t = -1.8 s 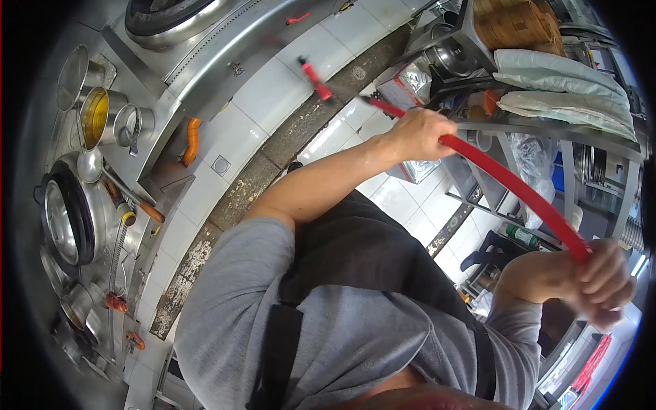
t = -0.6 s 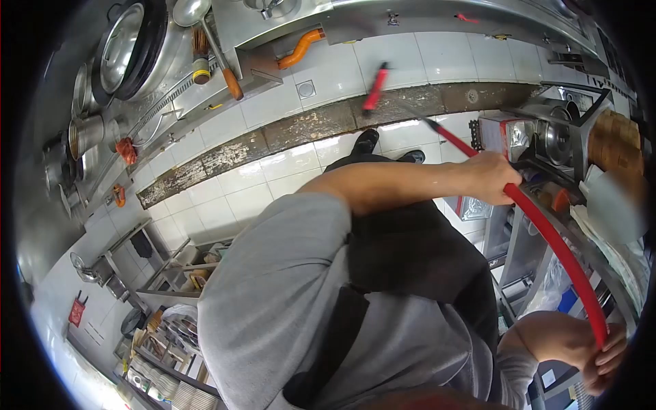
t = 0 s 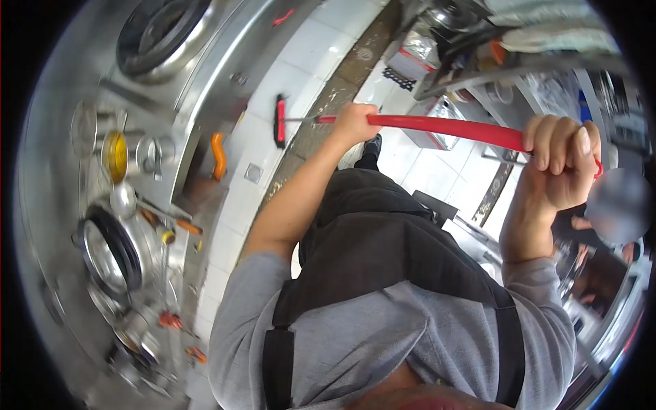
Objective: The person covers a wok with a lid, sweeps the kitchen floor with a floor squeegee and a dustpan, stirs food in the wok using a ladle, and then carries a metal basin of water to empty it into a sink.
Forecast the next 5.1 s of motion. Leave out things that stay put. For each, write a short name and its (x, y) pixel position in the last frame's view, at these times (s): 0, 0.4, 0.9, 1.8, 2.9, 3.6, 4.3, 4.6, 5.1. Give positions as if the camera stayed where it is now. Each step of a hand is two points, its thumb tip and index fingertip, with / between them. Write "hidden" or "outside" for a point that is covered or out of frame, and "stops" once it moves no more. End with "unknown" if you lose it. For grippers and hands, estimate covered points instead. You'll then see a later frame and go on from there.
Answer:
red long-handled floor broom: (377, 120) (488, 177) (497, 135) (484, 27) (458, 13) (466, 2) outside outside (481, 27)
left hand: (380, 123)/(371, 122) (483, 199)/(481, 194) (475, 150)/(473, 147) (454, 63)/(449, 57) (461, 33)/(453, 25) (470, 12)/(465, 6) outside outside (466, 24)/(466, 23)
right hand: (584, 140)/(576, 163) (599, 321)/(587, 322) (587, 228)/(579, 229) (593, 46)/(591, 58) (468, 122)/(474, 125) (351, 132)/(350, 137) (367, 134)/(366, 137) (378, 138)/(378, 141) (538, 63)/(555, 81)

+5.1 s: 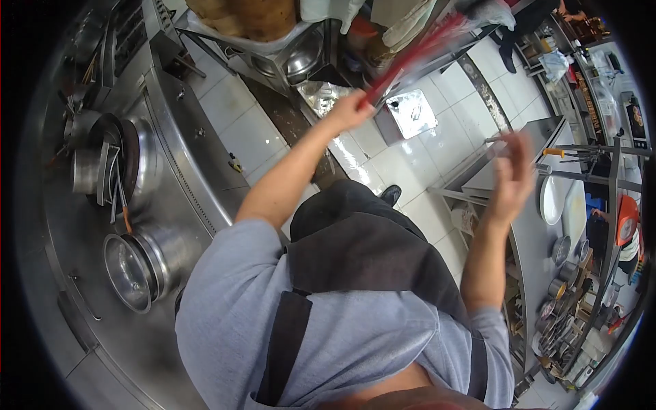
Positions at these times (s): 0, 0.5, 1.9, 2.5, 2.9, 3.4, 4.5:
red long-handled floor broom: (377, 89) (391, 137) (409, 168) (411, 167) (414, 167) (410, 122) (309, 162)
cut-open square metal tin: (322, 99) (322, 99) (333, 102) (343, 104) (337, 99) stops
left hand: (371, 111)/(365, 104) (340, 114)/(342, 114) (335, 91)/(335, 94) (345, 89)/(345, 94) (358, 92)/(354, 95) (288, 180)/(287, 182) (208, 225)/(204, 222)
right hand: (502, 162)/(519, 141) (571, 156)/(558, 162) (571, 153)/(565, 161) (571, 151)/(563, 161) (572, 153)/(564, 161) (564, 128)/(556, 136) (420, 6)/(422, 20)

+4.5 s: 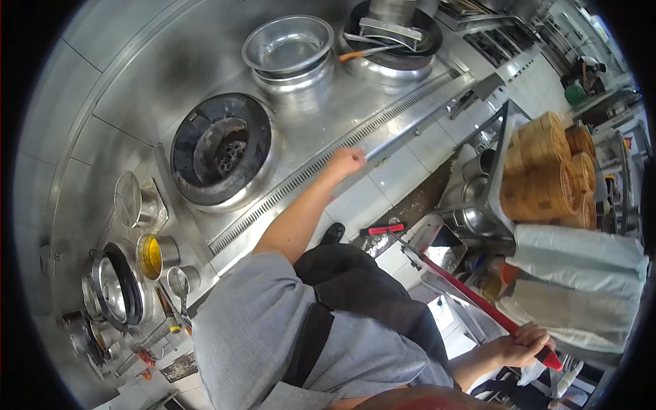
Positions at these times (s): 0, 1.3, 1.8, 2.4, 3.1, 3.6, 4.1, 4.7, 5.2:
red long-handled floor broom: (456, 284) (452, 210) (447, 246) (456, 260) (419, 257) (436, 252) (447, 206) (435, 217) (435, 220)
left hand: (362, 161)/(361, 155) (280, 5)/(273, 1) (284, 16)/(284, 17) (368, 69)/(367, 61) (395, 255)/(395, 250) (425, 261)/(424, 256) (448, 227)/(449, 222) (445, 250)/(442, 244) (441, 243)/(438, 237)
right hand: (548, 337)/(542, 338) (565, 260)/(553, 268) (542, 331)/(525, 341) (535, 339)/(525, 343) (538, 352)/(525, 343) (543, 348)/(520, 358) (444, 255)/(445, 256) (463, 290)/(449, 295) (454, 287)/(440, 290)

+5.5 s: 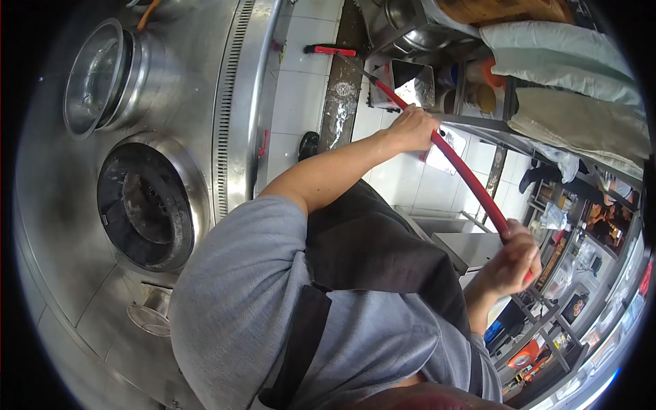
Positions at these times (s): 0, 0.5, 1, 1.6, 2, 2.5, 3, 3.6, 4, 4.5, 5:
red long-handled floor broom: (422, 124) (449, 177) (493, 238) (491, 252) (477, 260) (516, 279) (527, 301) (537, 281) (557, 272) (572, 267) (582, 258)
left hand: (433, 137)/(427, 133) (442, 169)/(431, 166) (486, 221)/(478, 221) (485, 230)/(478, 230) (457, 227)/(449, 227) (477, 240)/(472, 235) (500, 275)/(505, 265) (365, 193)/(359, 187) (437, 186)/(432, 180) (458, 144)/(455, 141) (513, 175)/(509, 174)
right hand: (534, 249)/(512, 257) (541, 288)/(526, 294) (558, 327)/(548, 327) (568, 330)/(560, 327) (574, 303)/(566, 305) (573, 337)/(572, 331) (555, 351)/(553, 348) (537, 282)/(531, 285) (558, 272)/(553, 275) (572, 270)/(566, 274) (581, 266)/(578, 269)

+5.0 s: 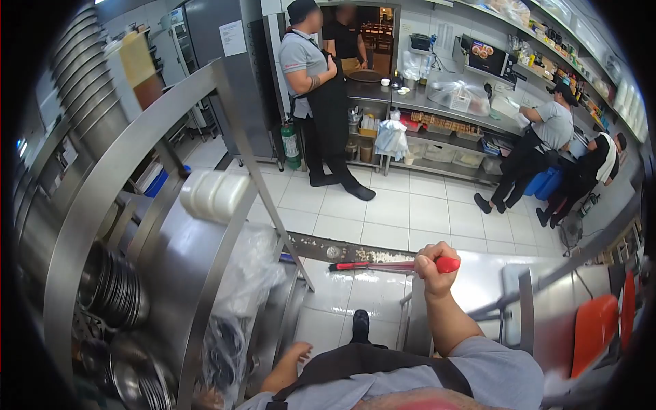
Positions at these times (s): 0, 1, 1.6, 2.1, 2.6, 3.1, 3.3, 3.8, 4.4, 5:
red long-handled floor broom: (395, 266) (381, 126) (378, 113) (357, 112) (320, 123) (312, 127) (311, 127) (339, 115) (350, 149) (346, 236)
blue long-handled dustpan: hidden (280, 265) (280, 265) (280, 265) (280, 265) (280, 265) (280, 264) (307, 251) (336, 263) (359, 346)
left hand: (309, 345)/(310, 346) (323, 253)/(324, 253) (312, 231)/(310, 234) (307, 235)/(305, 239) (281, 217)/(279, 222) (256, 239)/(252, 243) (261, 233)/(261, 238) (289, 218)/(288, 222) (329, 253)/(327, 256) (374, 344)/(374, 346)
right hand: (421, 257)/(430, 265) (402, 94)/(407, 101) (383, 108)/(391, 109) (357, 107)/(364, 107) (327, 101)/(333, 102) (321, 98)/(327, 101) (321, 100)/(326, 102) (341, 109)/(347, 108) (334, 127)/(340, 128) (328, 212)/(323, 214)

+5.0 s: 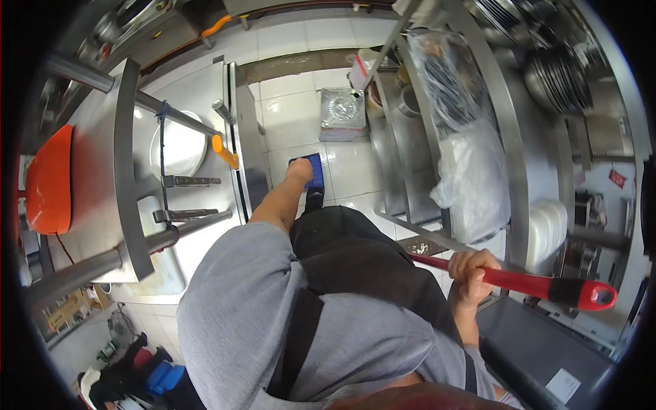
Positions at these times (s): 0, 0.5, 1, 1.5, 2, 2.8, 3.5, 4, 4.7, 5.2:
red long-handled floor broom: (436, 262) (363, 96) (354, 28) outside outside outside outside outside outside outside
blue long-handled dustpan: (311, 171) (291, 122) (278, 51) (269, 80) (263, 93) (269, 42) (310, 49) (331, 65) stops
left hand: (306, 170)/(304, 168) (277, 81)/(276, 83) (247, 16)/(241, 18) (233, 31)/(229, 35) (231, 48)/(228, 51) outside outside (329, 12)/(330, 12) stops
right hand: (481, 274)/(470, 274) (447, 96)/(438, 118) (339, 27)/(358, 31) outside outside outside outside outside outside outside

